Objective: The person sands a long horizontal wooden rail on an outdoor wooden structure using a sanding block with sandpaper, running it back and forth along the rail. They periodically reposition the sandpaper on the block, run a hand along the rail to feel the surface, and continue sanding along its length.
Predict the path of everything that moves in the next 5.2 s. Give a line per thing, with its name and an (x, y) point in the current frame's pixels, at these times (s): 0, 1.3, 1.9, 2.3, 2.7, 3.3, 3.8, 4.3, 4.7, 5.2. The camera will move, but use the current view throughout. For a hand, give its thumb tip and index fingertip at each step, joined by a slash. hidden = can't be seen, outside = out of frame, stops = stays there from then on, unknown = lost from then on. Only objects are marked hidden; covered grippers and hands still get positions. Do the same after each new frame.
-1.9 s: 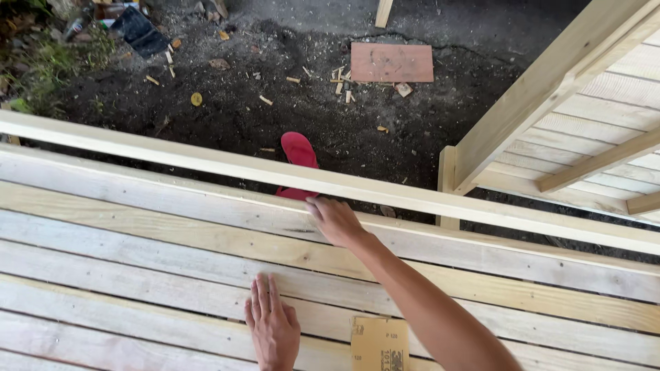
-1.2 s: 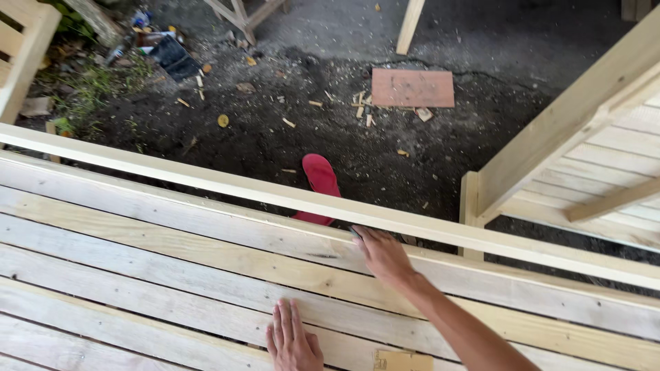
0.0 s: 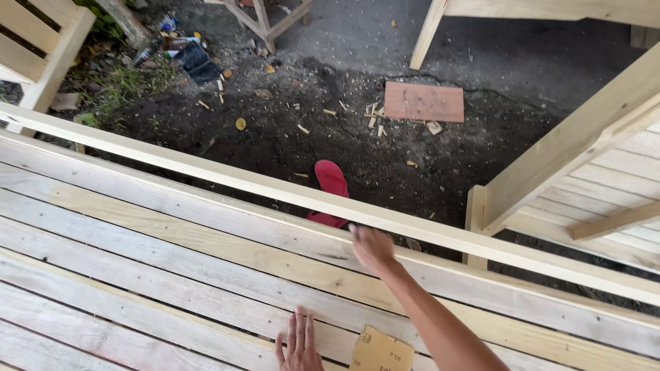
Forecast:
small dark sandpaper piece: (354, 230) hidden hidden hidden (314, 222) (318, 222) (328, 220) (334, 221) (345, 224) (342, 225)
left hand: (313, 340)/(306, 304) (361, 198)/(356, 206) (357, 214)/(355, 201) (356, 218)/(354, 213) (268, 300)/(253, 288) (266, 336)/(251, 311) (267, 342)/(254, 316) stops
right hand: (348, 229)/(354, 235) (329, 224)/(343, 205) (346, 229)/(352, 207) (340, 239)/(346, 225) (318, 233)/(314, 217) (323, 233)/(317, 215) (323, 223)/(322, 219) (332, 226)/(334, 224) (346, 233)/(344, 219) (345, 233)/(346, 222)

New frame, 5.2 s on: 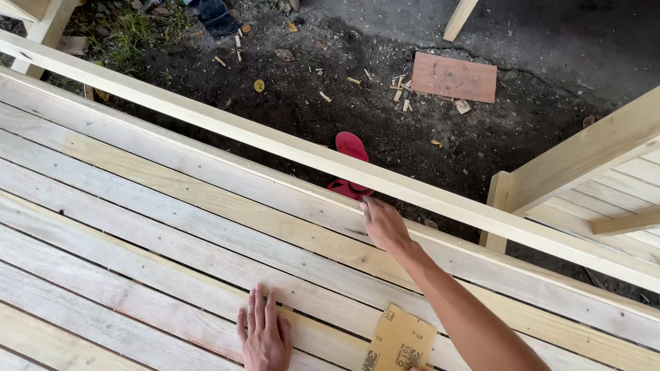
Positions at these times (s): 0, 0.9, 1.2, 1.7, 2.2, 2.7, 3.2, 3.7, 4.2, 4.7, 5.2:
small dark sandpaper piece: (364, 202) (376, 208) (358, 201) (337, 190) (341, 193) (337, 190) (332, 186) (351, 194) (332, 191) (320, 187) (353, 198)
left hand: (280, 312)/(269, 288) (282, 312)/(270, 288) (282, 308)/(269, 283) (281, 310)/(268, 286) (312, 198)/(304, 172) (306, 217)/(302, 188) (298, 237)/(301, 204) (279, 265)/(271, 238) (279, 269)/(269, 240) (278, 268)/(269, 240) (259, 240)/(256, 234)
right hand: (367, 210)/(367, 199) (377, 210)/(373, 204) (363, 208)/(360, 197) (339, 198)/(338, 195) (342, 198)/(341, 189) (339, 194)/(337, 194) (329, 193)/(330, 182) (347, 198)/(346, 194) (334, 199)/(328, 186) (324, 194)/(319, 180) (355, 210)/(353, 197)

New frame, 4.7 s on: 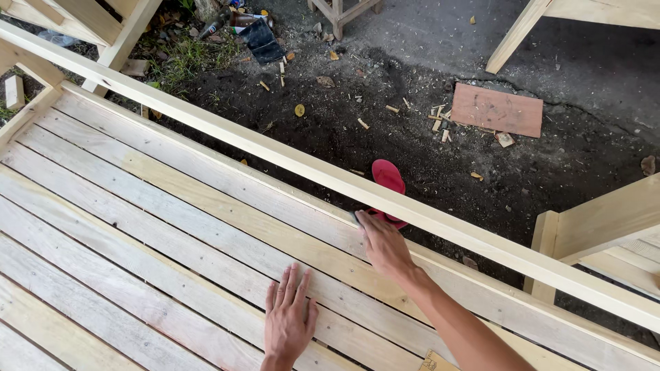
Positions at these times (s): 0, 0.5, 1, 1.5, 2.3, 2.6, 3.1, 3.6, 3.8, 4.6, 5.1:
small dark sandpaper piece: (358, 217) (391, 231) (393, 231) (390, 235) (403, 248) (503, 287) (519, 308) (434, 260) (542, 309) (557, 312) (484, 276)
left hand: (312, 299)/(305, 269) (296, 268)/(292, 260) (376, 165)/(361, 178) (367, 172)/(349, 191) (366, 174)/(345, 192) (362, 173)/(343, 195) (360, 174)/(338, 195) (357, 175)/(334, 199) (356, 176)/(333, 201) (357, 173)/(334, 194) (359, 170)/(339, 193)
right hand: (362, 225)/(358, 210) (392, 243)/(391, 229) (392, 245)/(397, 222) (393, 257)/(392, 223) (415, 269)/(409, 241) (489, 295)/(503, 271) (521, 330)/(519, 300) (445, 292)/(440, 263) (543, 338)/(532, 302) (555, 335)/(551, 303) (487, 289)/(484, 275)

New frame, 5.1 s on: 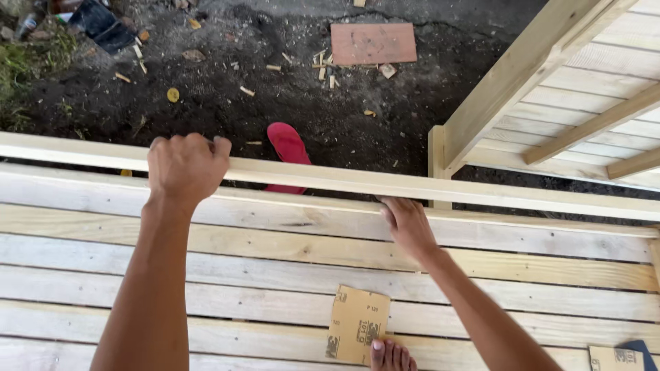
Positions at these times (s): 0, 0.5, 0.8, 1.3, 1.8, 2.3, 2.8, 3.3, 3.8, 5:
small dark sandpaper piece: (384, 202) (380, 202) (382, 203) (371, 199) (363, 199) (343, 198) (341, 201) (324, 197) (318, 196) (312, 199)
left hand: (217, 137)/(207, 168) (220, 137)/(209, 166) (224, 133)/(209, 171) (225, 131)/(209, 169) (224, 134)/(207, 170) (262, 171)/(262, 155) (320, 216)/(313, 191) (322, 225)/(314, 196) (302, 223)/(289, 193) (310, 209)/(304, 174)
right hand: (389, 212)/(384, 201) (386, 213)/(379, 196) (385, 221)/(379, 202) (378, 209)/(371, 202) (367, 211)/(362, 198) (349, 211)/(344, 194) (345, 217)/(339, 199) (332, 221)/(326, 197) (326, 212)/(321, 195) (305, 205)/(297, 185)

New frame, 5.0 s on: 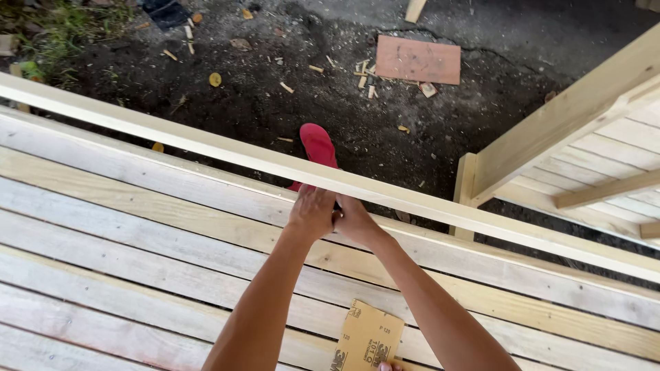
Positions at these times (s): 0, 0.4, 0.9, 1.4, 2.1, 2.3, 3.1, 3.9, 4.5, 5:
left hand: (333, 216)/(333, 181) (334, 218)/(332, 192) (318, 214)/(322, 198) (321, 215)/(325, 198) (330, 204)/(328, 194) (332, 208)/(328, 197) (335, 206)/(329, 193) (311, 201)/(308, 196) (324, 186)/(321, 183) (306, 192)/(305, 184)
right hand: (330, 212)/(325, 191) (356, 208)/(360, 207) (344, 218)/(345, 211) (358, 228)/(352, 217) (341, 226)/(348, 213) (338, 226)/(342, 210) (341, 227)/(349, 212) (347, 228)/(352, 209) (335, 200)/(352, 182) (340, 209)/(363, 207)

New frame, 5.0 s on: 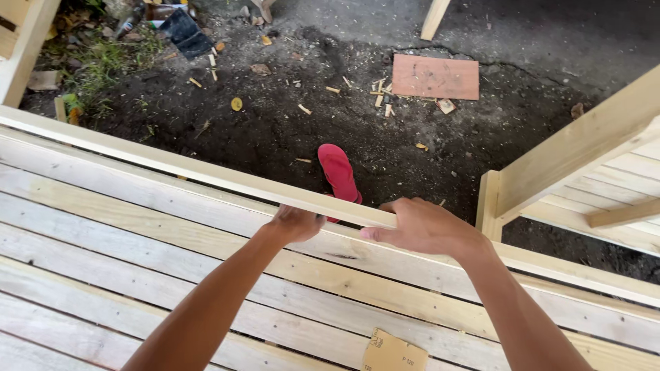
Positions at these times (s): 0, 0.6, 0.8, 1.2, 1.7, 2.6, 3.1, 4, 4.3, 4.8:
small dark sandpaper piece: hidden (321, 224) (320, 224) (318, 226) (304, 229) hidden hidden hidden hidden hidden
left hand: (326, 214)/(325, 206) (335, 203)/(319, 207) (335, 214)/(312, 201) (334, 246)/(330, 204) (305, 212)/(301, 200) (333, 223)/(331, 217) (326, 219)/(334, 216) (335, 227)/(333, 215) (328, 222)/(327, 211) (330, 225)/(321, 206)
right hand: (362, 238)/(385, 232) (361, 238)/(383, 231) (361, 237)/(381, 230) (362, 237)/(382, 226) (362, 238)/(381, 227) (369, 236)/(394, 229) (371, 236)/(395, 230) (373, 241)/(403, 232) (336, 237)/(353, 227) (322, 235)/(336, 225)

